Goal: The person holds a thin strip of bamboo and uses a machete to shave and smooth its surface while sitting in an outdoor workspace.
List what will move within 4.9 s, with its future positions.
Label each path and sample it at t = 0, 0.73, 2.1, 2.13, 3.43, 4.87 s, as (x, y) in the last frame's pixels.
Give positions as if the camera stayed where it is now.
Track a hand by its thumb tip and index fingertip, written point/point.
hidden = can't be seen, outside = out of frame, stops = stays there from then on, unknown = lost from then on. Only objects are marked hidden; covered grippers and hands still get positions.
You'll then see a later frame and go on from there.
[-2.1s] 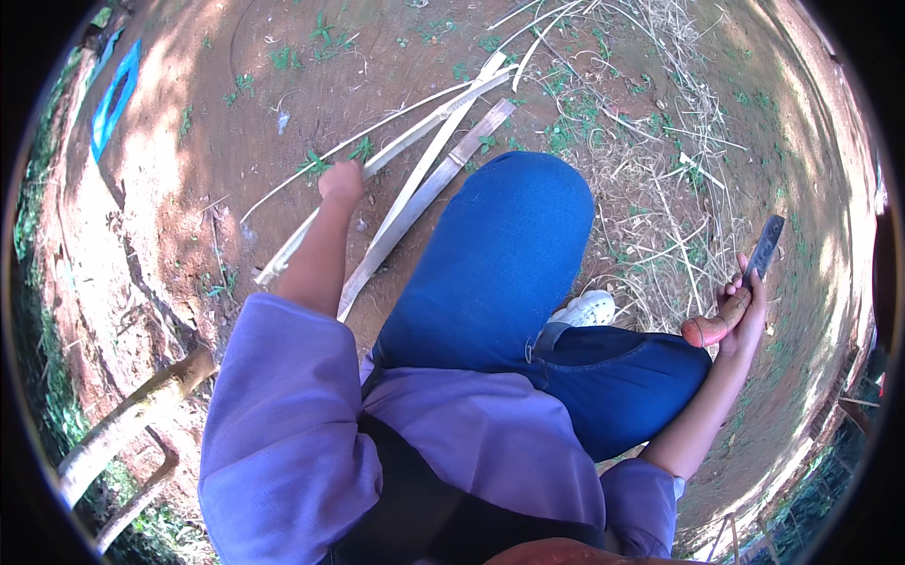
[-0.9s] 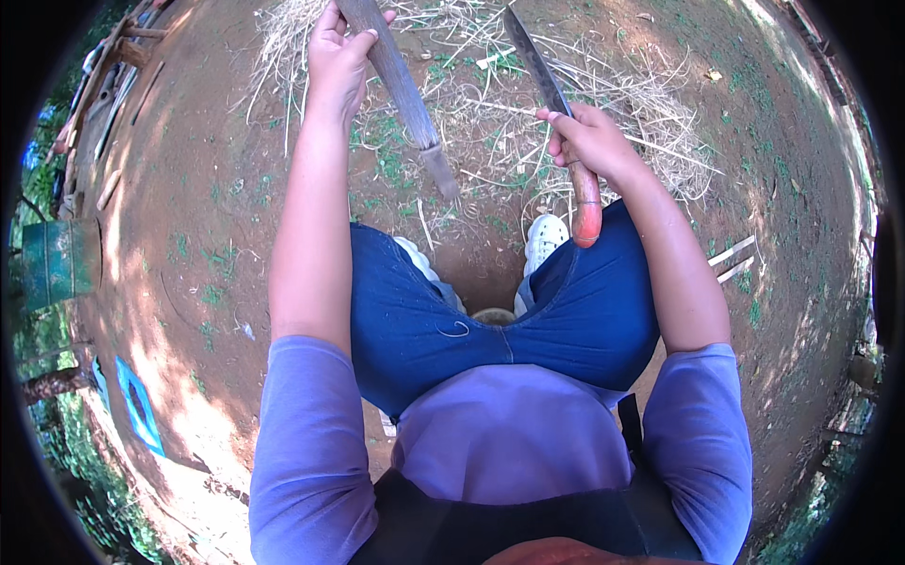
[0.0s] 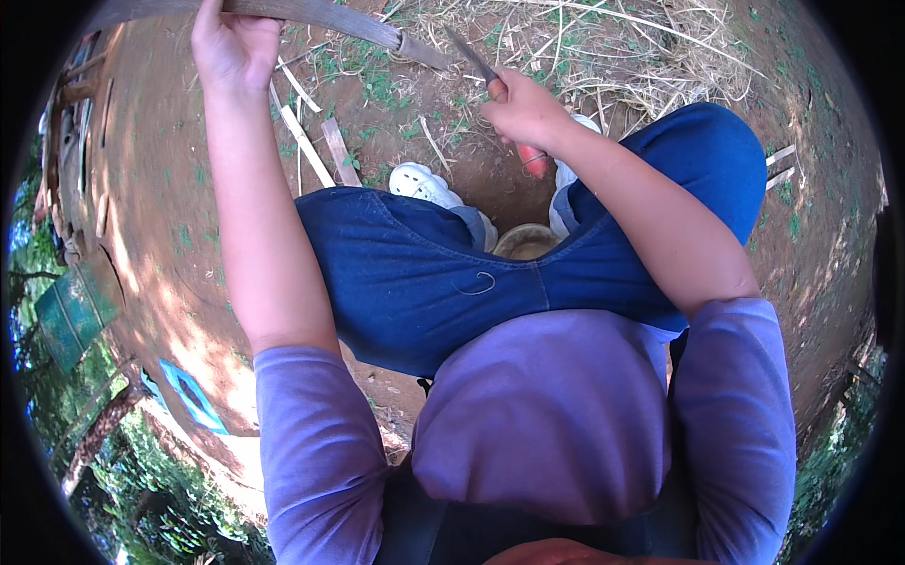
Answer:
flat bamboo strip: (262, 6) (249, 24) (222, 26) (223, 27) (257, 7) (235, 8)
machete with orange handle: (496, 89) (450, 103) (449, 89) (442, 89) (470, 104) (485, 107)
left hand: (196, 2)/outside (194, 9)/(217, 14) outside/(231, 11) outside/(234, 8) outside outside
right hand: (486, 104)/(486, 89) (459, 152)/(442, 85) (458, 137)/(439, 75) (453, 135)/(433, 71) (465, 132)/(464, 81) (477, 134)/(481, 96)

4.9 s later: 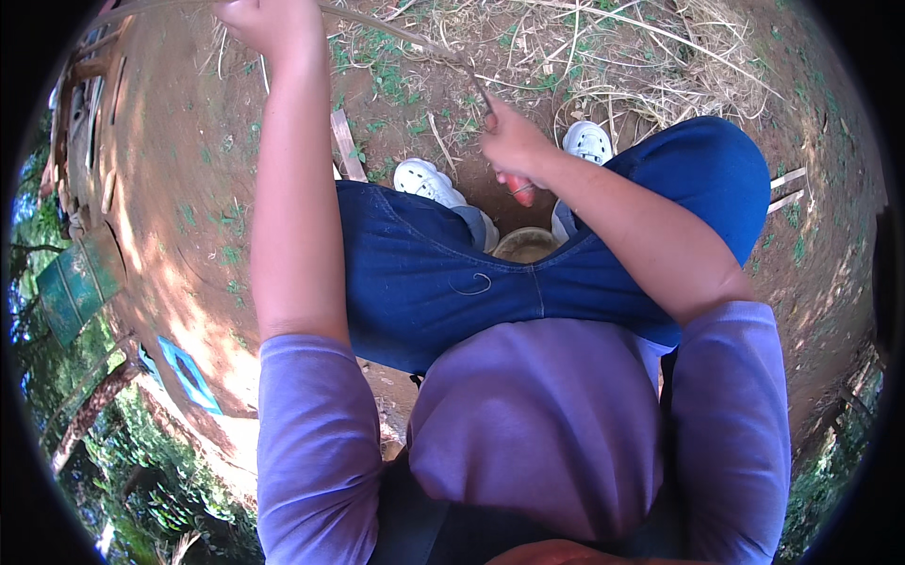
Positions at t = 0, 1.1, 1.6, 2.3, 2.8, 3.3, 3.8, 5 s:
flat bamboo strip: (240, 3) (489, 9) (462, 5) outside (171, 24) outside outside (269, 3)
machete with orange handle: (491, 110) (535, 15) (505, 18) (481, 33) (496, 40) (534, 24) (541, 30) outside
right hand: (481, 138)/(488, 98) outside outside (436, 20)/(441, 1) (481, 64)/(506, 28) (520, 41)/(519, 35) (519, 42)/(522, 46) outside

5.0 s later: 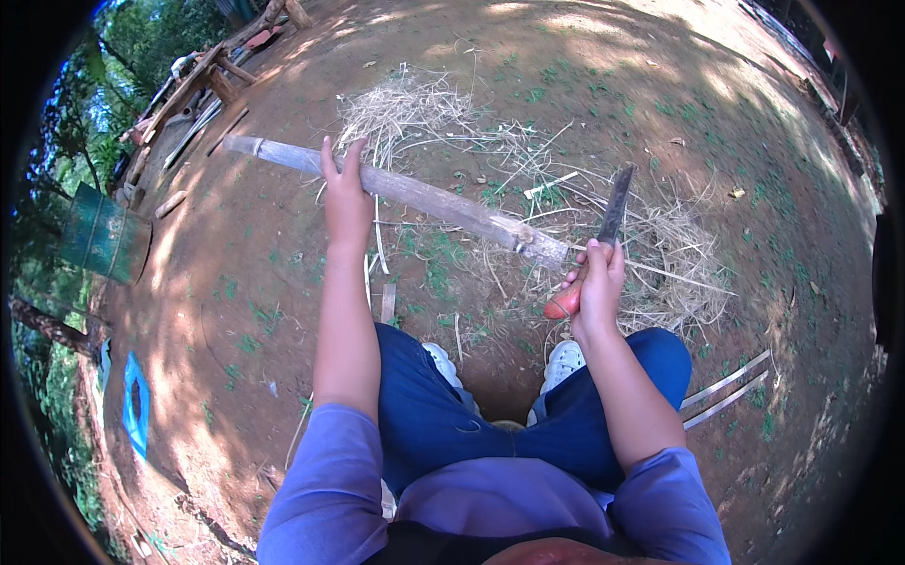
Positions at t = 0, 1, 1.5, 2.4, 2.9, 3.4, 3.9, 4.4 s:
flat bamboo strip: (403, 191) (457, 224) (475, 250) (390, 168) (451, 178) (427, 180) (397, 183) (390, 189)
machete with orange handle: (605, 243) (530, 248) (518, 257) (561, 258) (534, 270) (500, 293) (479, 305) (473, 309)
left hand: (355, 179)/(363, 142) (426, 178)/(427, 165) (441, 189)/(435, 182) (404, 163)/(406, 158) (481, 202)/(465, 180) (448, 176)/(456, 190) (423, 177)/(430, 172) (408, 174)/(415, 193)
right hand: (589, 242)/(595, 236) (539, 272)/(533, 243) (499, 313)/(523, 248) (538, 271)/(560, 252) (519, 287)/(540, 266) (488, 311)/(499, 300) (468, 325)/(477, 323) (474, 328)/(477, 325)

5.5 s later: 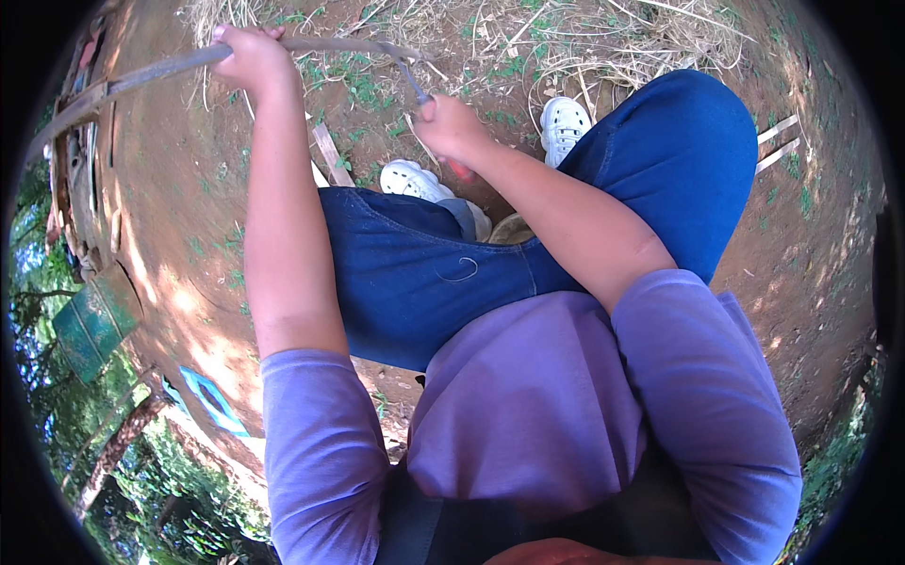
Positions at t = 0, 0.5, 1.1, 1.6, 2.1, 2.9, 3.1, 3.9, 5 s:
flat bamboo strip: (212, 55) (205, 53) (225, 35) (257, 22) (194, 70) (295, 31) (362, 38) (390, 49) (362, 34)
machete with orange handle: (423, 97) (401, 100) (450, 104) (464, 104) (430, 117) (464, 103) (415, 89) (405, 89) (448, 104)
left hand: (219, 28)/(240, 27) (217, 35)/(229, 40) (246, 13)/(231, 32) (269, 3)/(265, 12) (235, 33)/(236, 31) (262, 11)/(257, 9) (271, 1)/(270, 3) (276, 1)/(275, 7) (264, 8)/(262, 13)
right hand: (422, 125)/(426, 123) (417, 127)/(418, 123) (444, 128)/(446, 124) (449, 126)/(452, 125) (445, 133)/(445, 132) (448, 126)/(452, 125) (415, 117)/(421, 112) (407, 120)/(417, 117) (443, 134)/(446, 137)

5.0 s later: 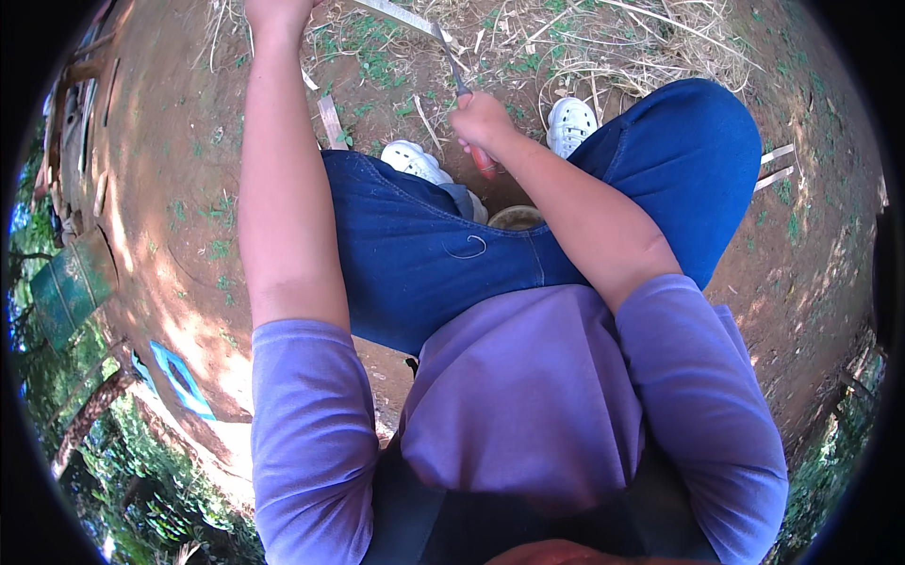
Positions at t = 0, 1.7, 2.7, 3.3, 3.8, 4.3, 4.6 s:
flat bamboo strip: (389, 8) (414, 25) (431, 32) (435, 34) (430, 32) (419, 23) outside
machete with orange handle: (462, 89) (429, 78) (434, 75) (426, 67) (445, 88) (478, 102) (466, 92)
right hand: (453, 118)/(455, 121) (438, 102)/(445, 100) (427, 107)/(438, 105) (421, 101)/(434, 100) (436, 116)/(445, 114) (470, 131)/(477, 134) (464, 114)/(467, 118)

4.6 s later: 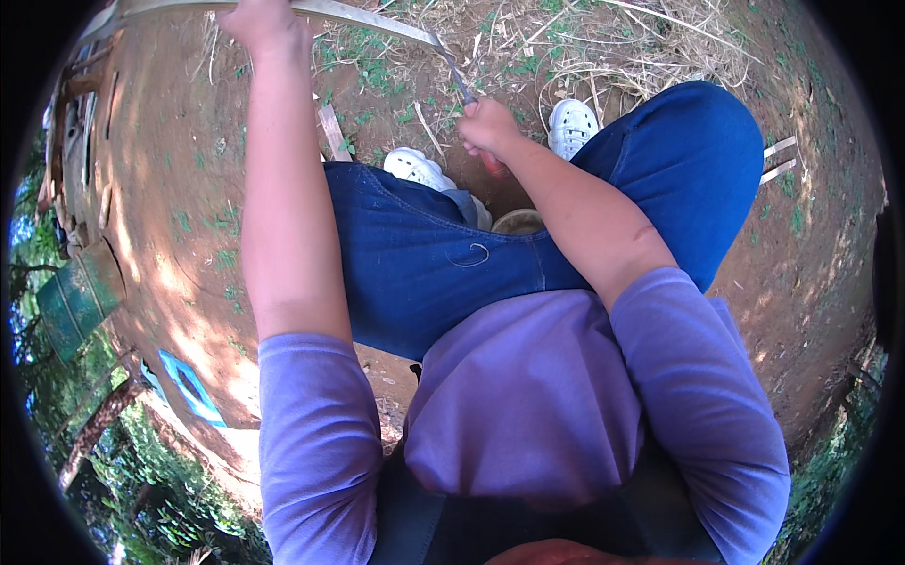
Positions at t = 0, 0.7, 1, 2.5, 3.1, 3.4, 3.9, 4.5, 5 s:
flat bamboo strip: (276, 4) outside outside (409, 19) (407, 16) (406, 20) outside (386, 9) (410, 21)
machete with orange handle: (467, 97) (436, 76) (442, 76) (496, 94) (477, 92) (425, 76) (412, 68) (452, 83) (432, 77)
right hand: (465, 120)/(469, 123) (430, 96)/(440, 99) (423, 93)/(436, 99) (482, 117)/(484, 120) (462, 113)/(465, 114) (425, 96)/(436, 96) (413, 93)/(427, 95) (454, 105)/(462, 104) (436, 99)/(447, 97)

